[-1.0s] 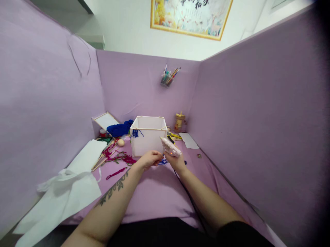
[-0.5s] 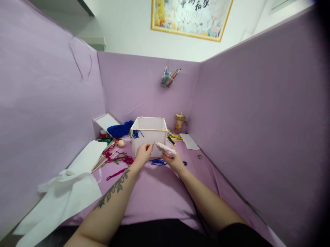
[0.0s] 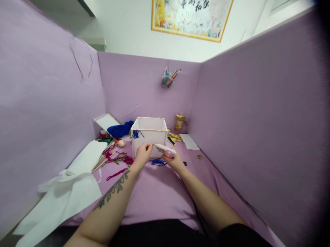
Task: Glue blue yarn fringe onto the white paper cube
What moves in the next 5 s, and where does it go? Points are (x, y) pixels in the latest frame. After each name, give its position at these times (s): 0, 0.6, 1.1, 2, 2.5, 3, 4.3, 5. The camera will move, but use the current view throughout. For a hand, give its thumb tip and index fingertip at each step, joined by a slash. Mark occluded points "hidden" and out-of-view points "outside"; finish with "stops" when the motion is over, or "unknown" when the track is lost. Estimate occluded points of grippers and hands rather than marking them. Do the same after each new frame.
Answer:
pink-and-white hot glue gun: (166, 151) (166, 151) (166, 151) (166, 151) (170, 147) (175, 144) stops
short blue yarn strand: (153, 145) (153, 145) (153, 146) (153, 145) (153, 147) (149, 139) (139, 133) (139, 133)
left hand: (152, 146)/(152, 150) (152, 146)/(152, 151) (152, 146)/(152, 151) (152, 145)/(152, 150) (154, 147)/(153, 151) (149, 140)/(149, 141) (138, 135)/(139, 135) (138, 134)/(139, 135)
right hand: (161, 156)/(159, 147) (162, 156)/(161, 150) (162, 156)/(161, 149) (162, 156)/(161, 150) (164, 153)/(165, 154) (168, 149)/(170, 150) stops

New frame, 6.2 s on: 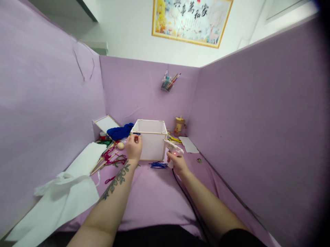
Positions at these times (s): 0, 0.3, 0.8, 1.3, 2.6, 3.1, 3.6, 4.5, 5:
pink-and-white hot glue gun: (174, 148) (173, 148) (154, 142) (151, 141) (191, 141) (186, 144) stops
left hand: (139, 136)/(139, 138) (138, 137)/(138, 139) (127, 138)/(130, 137) (136, 141)/(138, 139) (154, 151)/(155, 153) (153, 150)/(151, 154) (143, 144)/(140, 143) (156, 164)/(157, 169) (163, 158)/(159, 158)
right hand: (167, 153)/(169, 155) (167, 153)/(169, 155) (150, 148)/(150, 143) (146, 146)/(147, 143) (182, 141)/(183, 143) (177, 145)/(178, 147) stops

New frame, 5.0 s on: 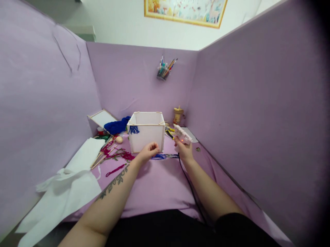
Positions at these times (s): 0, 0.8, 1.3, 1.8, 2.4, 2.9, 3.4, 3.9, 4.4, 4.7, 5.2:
pink-and-white hot glue gun: (183, 134) (182, 135) (182, 135) (182, 135) (181, 136) (181, 135) (181, 135) (181, 135) (181, 136) (179, 137) (167, 142)
left hand: (162, 149)/(157, 149) (149, 143)/(147, 145) (148, 146)/(144, 145) (148, 146)/(144, 145) (151, 148)/(148, 142) (156, 148)/(151, 138) (154, 151)/(155, 140) (159, 157)/(160, 159) (158, 152)/(159, 153) (158, 150)/(160, 151) (159, 150)/(158, 150)
right hand: (175, 137)/(176, 138) (175, 138)/(175, 138) (174, 137)/(175, 138) (174, 138)/(175, 138) (174, 138)/(176, 138) (174, 138)/(175, 139) (174, 138)/(175, 139) (174, 137)/(175, 139) (174, 138)/(175, 139) (170, 142)/(171, 139) (162, 150)/(162, 144)

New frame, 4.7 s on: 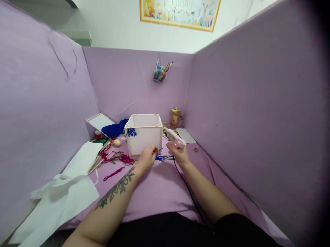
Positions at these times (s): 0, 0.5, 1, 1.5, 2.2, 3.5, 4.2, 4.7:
pink-and-white hot glue gun: (176, 139) (165, 144) (166, 144) (168, 142) (166, 142) hidden (164, 145) (163, 146)
short blue yarn strand: (160, 150) (158, 150) (158, 150) (159, 152) (158, 150) (160, 152) (149, 143) (149, 143)
left hand: (156, 152)/(158, 153) (157, 152)/(155, 153) (160, 152)/(158, 152) (162, 151)/(161, 149) (161, 152)/(156, 149) (160, 154)/(161, 156) (148, 144)/(149, 146) (149, 145)/(149, 146)
right hand: (167, 144)/(168, 141) (160, 152)/(160, 146) stops

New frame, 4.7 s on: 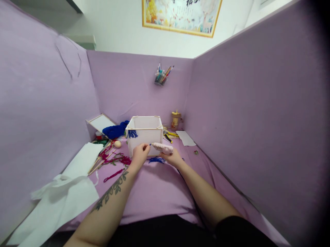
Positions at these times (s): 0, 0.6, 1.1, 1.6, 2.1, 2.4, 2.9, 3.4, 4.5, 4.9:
pink-and-white hot glue gun: (163, 148) (164, 148) (164, 148) (165, 148) (171, 142) (173, 141) (184, 138) stops
short blue yarn strand: (150, 145) (150, 145) (150, 145) (151, 145) (151, 146) (151, 147) (139, 136) (137, 133) stops
left hand: (149, 146)/(150, 148) (149, 146)/(150, 148) (150, 146)/(151, 148) (151, 146)/(151, 150) (151, 147)/(151, 150) (152, 148)/(152, 149) (138, 138)/(138, 138) (135, 135)/(136, 136) stops
right hand: (159, 155)/(156, 146) (159, 155)/(156, 146) (159, 155)/(157, 146) (160, 154)/(159, 148) (165, 147)/(167, 149) (166, 146)/(168, 148) (175, 140)/(177, 142) stops

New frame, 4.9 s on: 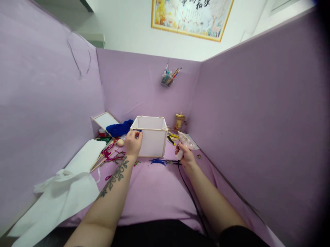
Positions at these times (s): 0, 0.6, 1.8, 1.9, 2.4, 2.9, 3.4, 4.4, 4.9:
pink-and-white hot glue gun: (186, 141) (160, 143) (164, 135) (168, 136) (174, 144) (172, 145) (169, 147) (181, 140) (182, 140)
left hand: (140, 133)/(140, 135) (136, 136)/(136, 138) (144, 142)/(144, 145) (145, 142)/(146, 146) (141, 139)/(140, 135) (139, 140)/(136, 135) (142, 140)/(142, 140) (157, 149)/(152, 150) (160, 160)/(160, 162)
right hand: (178, 143)/(179, 144) (155, 150)/(154, 143) (156, 140)/(158, 141) (160, 141)/(161, 141) (166, 147)/(167, 146) (164, 149)/(164, 144) (162, 151)/(162, 145) (173, 144)/(174, 144) (175, 143)/(177, 142)

